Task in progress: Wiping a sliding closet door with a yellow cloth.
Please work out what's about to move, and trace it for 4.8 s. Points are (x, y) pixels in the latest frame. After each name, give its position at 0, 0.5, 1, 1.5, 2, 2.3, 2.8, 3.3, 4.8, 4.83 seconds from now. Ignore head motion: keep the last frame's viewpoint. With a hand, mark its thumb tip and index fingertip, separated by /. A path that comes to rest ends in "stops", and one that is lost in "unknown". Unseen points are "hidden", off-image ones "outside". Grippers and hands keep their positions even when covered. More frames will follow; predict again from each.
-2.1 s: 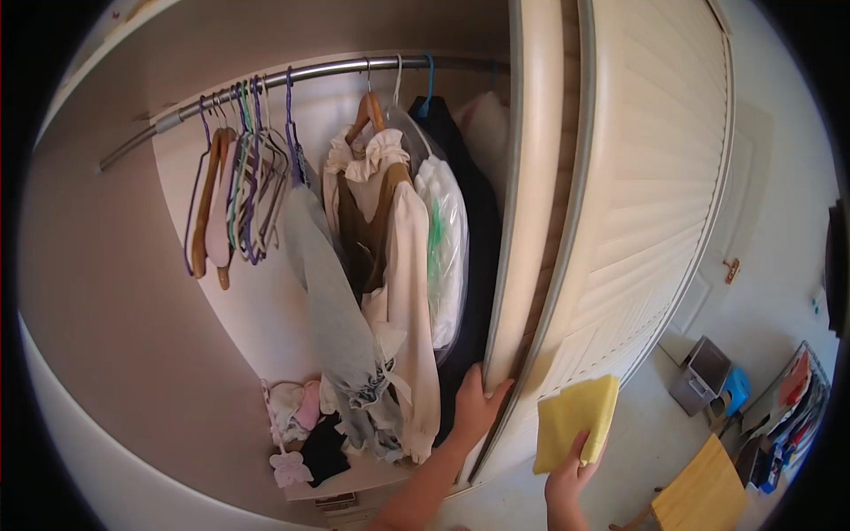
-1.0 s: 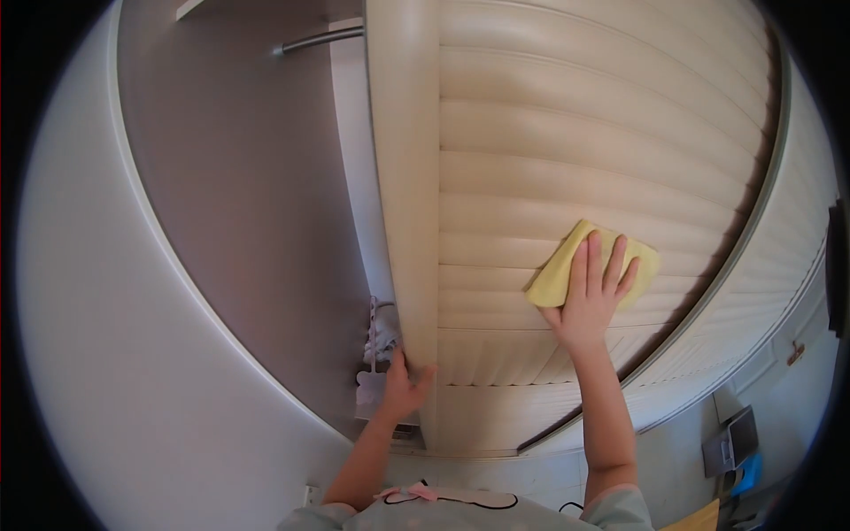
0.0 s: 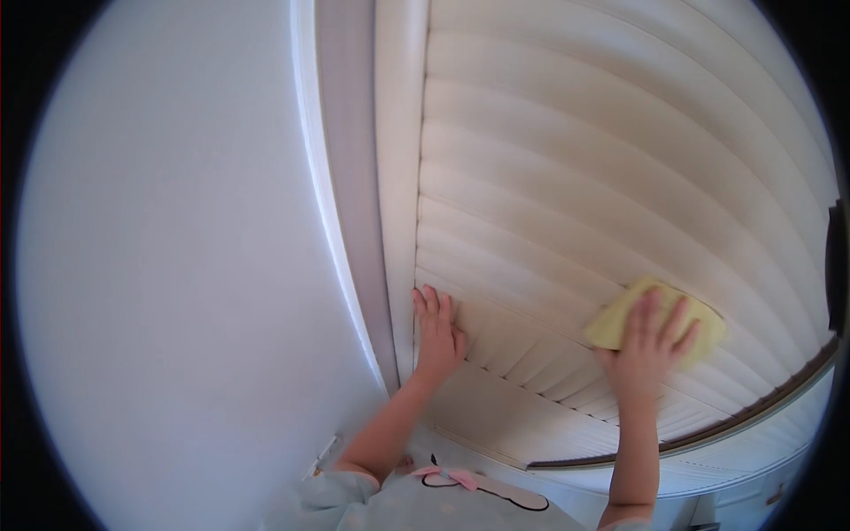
yellow cloth: (656, 323) (513, 188) (696, 254) (782, 334) (578, 156) (686, 230) (638, 265) (436, 209) (741, 379) (751, 384)
left hand: (448, 327)/(443, 293) (435, 320)/(426, 283) (437, 325)/(421, 286) (439, 321)/(424, 284) (446, 327)/(433, 289) (442, 327)/(430, 288) (441, 335)/(431, 296) (453, 335)/(443, 292) stops
right hand: (598, 329)/(638, 290) (472, 242)/(455, 159) (608, 262)/(691, 195) (748, 317)/(800, 310) (515, 233)/(511, 123) (630, 278)/(654, 191) (582, 306)/(576, 238) (420, 250)/(375, 203) (722, 362)/(761, 363) (723, 372)/(760, 372)

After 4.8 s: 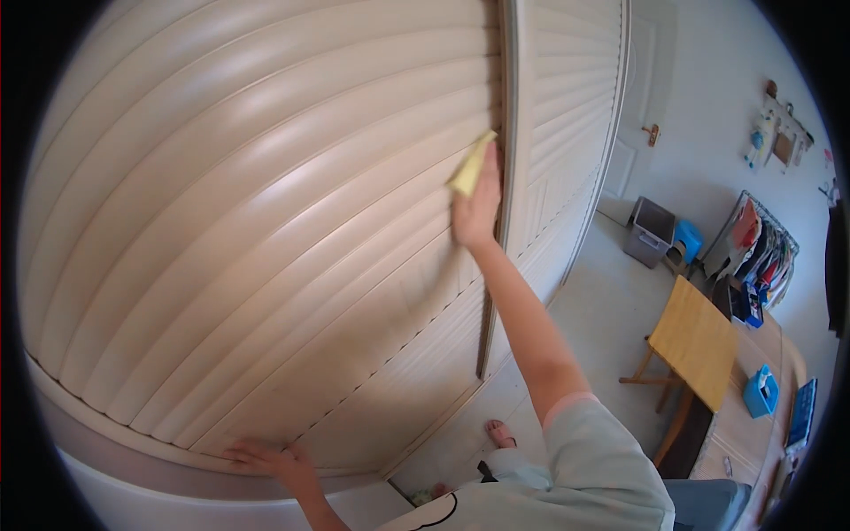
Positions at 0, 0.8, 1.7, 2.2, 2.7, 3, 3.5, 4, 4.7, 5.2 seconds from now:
yellow cloth: (473, 166) (461, 145) (291, 208) (320, 177) (383, 142) (385, 153) (164, 357) (460, 152) (175, 385) (471, 178)
left hand: (279, 446)/(235, 441) (272, 456)/(229, 451) (282, 452)/(233, 449) (292, 443)/(240, 447) stops
right hand: (436, 197)/(467, 150) (438, 158)/(469, 117) (295, 265)/(240, 215) (286, 256)/(275, 171) (355, 191)/(342, 146) (353, 194)/(344, 147) (187, 411)/(139, 403) (441, 165)/(454, 127) (190, 422)/(147, 418) (463, 192)/(483, 155)

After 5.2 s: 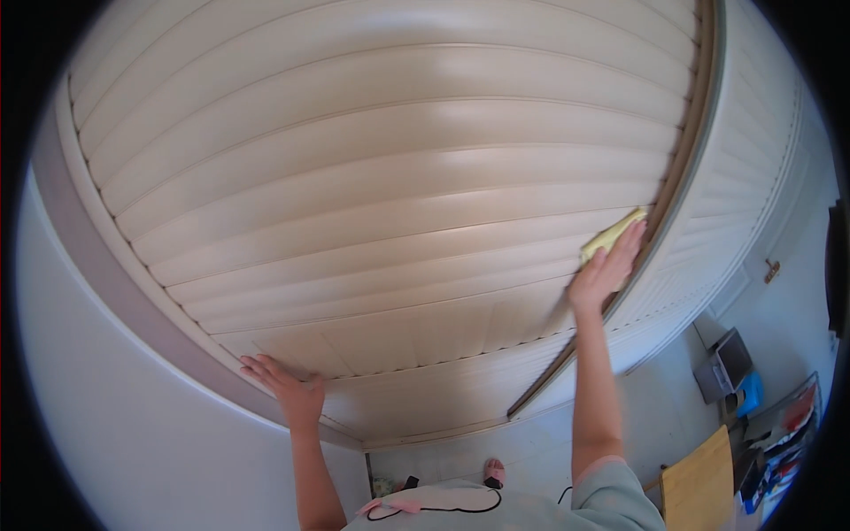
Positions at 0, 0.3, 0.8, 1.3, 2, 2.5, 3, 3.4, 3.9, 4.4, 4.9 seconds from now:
yellow cloth: (612, 236) (411, 271) (604, 234) (333, 301) (212, 265) (352, 317) (347, 322) (371, 309) (549, 316) (564, 321) (546, 332)
left hand: (312, 376)/(258, 353) (308, 374)/(257, 353) (307, 376)/(256, 354) (323, 373)/(278, 358) (342, 386)/(293, 367) (343, 400)/(297, 373) (344, 400)/(299, 373) (332, 403)/(288, 372) (329, 402)/(285, 373) stops
right hand: (599, 246)/(632, 220) (368, 304)/(357, 265) (582, 242)/(617, 215) (307, 329)/(283, 306) (204, 306)/(164, 279) (344, 343)/(311, 329) (326, 349)/(302, 329) (355, 338)/(324, 318) (537, 314)/(570, 296) (554, 321)/(583, 303) (516, 338)/(536, 313)

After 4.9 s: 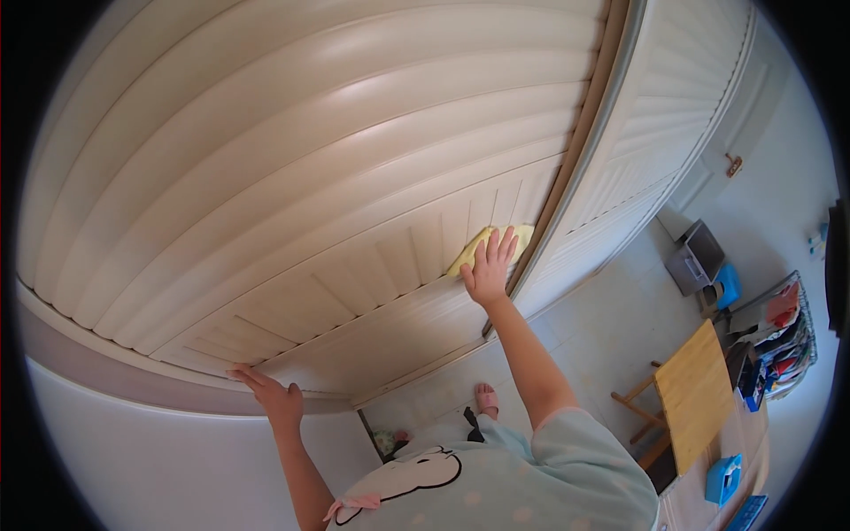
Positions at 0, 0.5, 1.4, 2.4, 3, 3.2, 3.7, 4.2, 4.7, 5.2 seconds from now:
yellow cloth: (489, 248) (462, 259) (413, 269) (307, 319) (259, 346) (225, 356) (260, 340) (332, 320) (303, 312) (353, 304)
left hand: (285, 386)/(236, 365) (286, 386)/(237, 365) (290, 386)/(239, 365) (224, 392)/(194, 378) (254, 394)/(219, 383) (294, 392)/(267, 384) (285, 391)/(268, 383) (246, 380)/(272, 364) (240, 394)/(274, 369) (242, 386)/(268, 361)
right hand: (456, 260)/(472, 229) (427, 281)/(424, 261) (384, 292)/(368, 277) (290, 336)/(271, 326) (254, 366)/(228, 363) (226, 372)/(197, 371) (262, 352)/(231, 354) (336, 334)/(308, 325) (288, 326)/(264, 316) (347, 318)/(328, 319)

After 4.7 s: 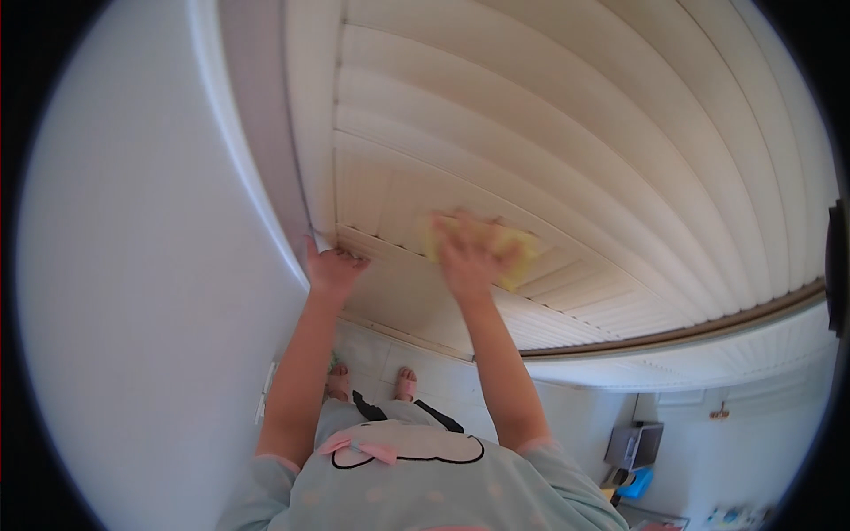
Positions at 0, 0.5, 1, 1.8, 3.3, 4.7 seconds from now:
yellow cloth: (482, 247) (513, 277) (404, 236) (397, 249) (584, 333) (491, 309)
left hand: (305, 233)/(347, 241) (313, 229)/(347, 229) (326, 253)/(347, 253) (347, 304)/(354, 300) (336, 207)/(363, 225) (291, 221)/(311, 240)
right hand: (449, 240)/(446, 215) (492, 279)/(483, 267) (392, 258)/(373, 243) (389, 269)/(369, 255) (583, 335)/(590, 337) (511, 315)/(521, 324)

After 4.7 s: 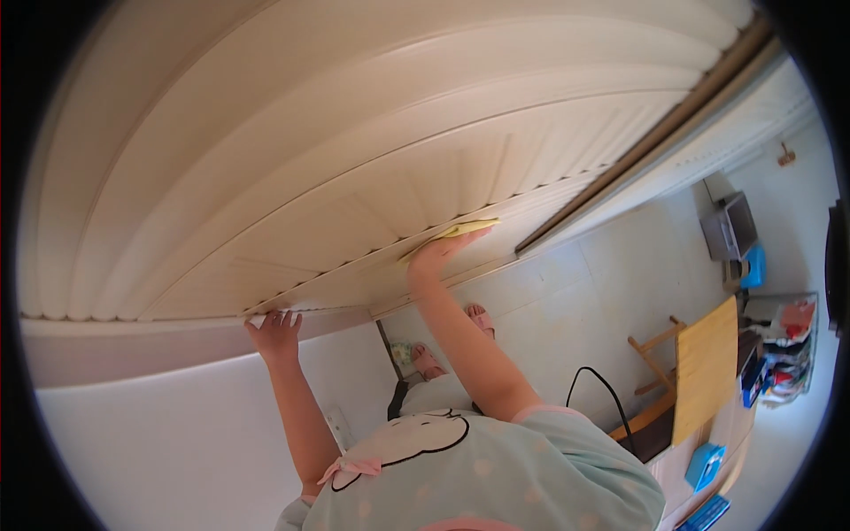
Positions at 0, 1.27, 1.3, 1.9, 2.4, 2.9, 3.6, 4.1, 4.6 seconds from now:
yellow cloth: (452, 235) (474, 218) (472, 218) (341, 261) (410, 230) (268, 281) (292, 288) (353, 280) (370, 286)
left hand: (242, 318)/(275, 306) (368, 315)/(358, 307) (374, 308)/(363, 301) (440, 352)/(430, 348) (456, 342)/(446, 336) (452, 342)/(444, 337) (461, 344)/(451, 343) (420, 332)/(412, 332) (410, 329)/(402, 328)
right hand: (474, 227)/(500, 222) (474, 229)/(445, 244) (470, 234)/(441, 246) (356, 272)/(338, 284) (417, 241)/(393, 252) (278, 295)/(255, 300) (303, 293)/(289, 306) (361, 288)/(349, 293) (380, 293)/(373, 293)

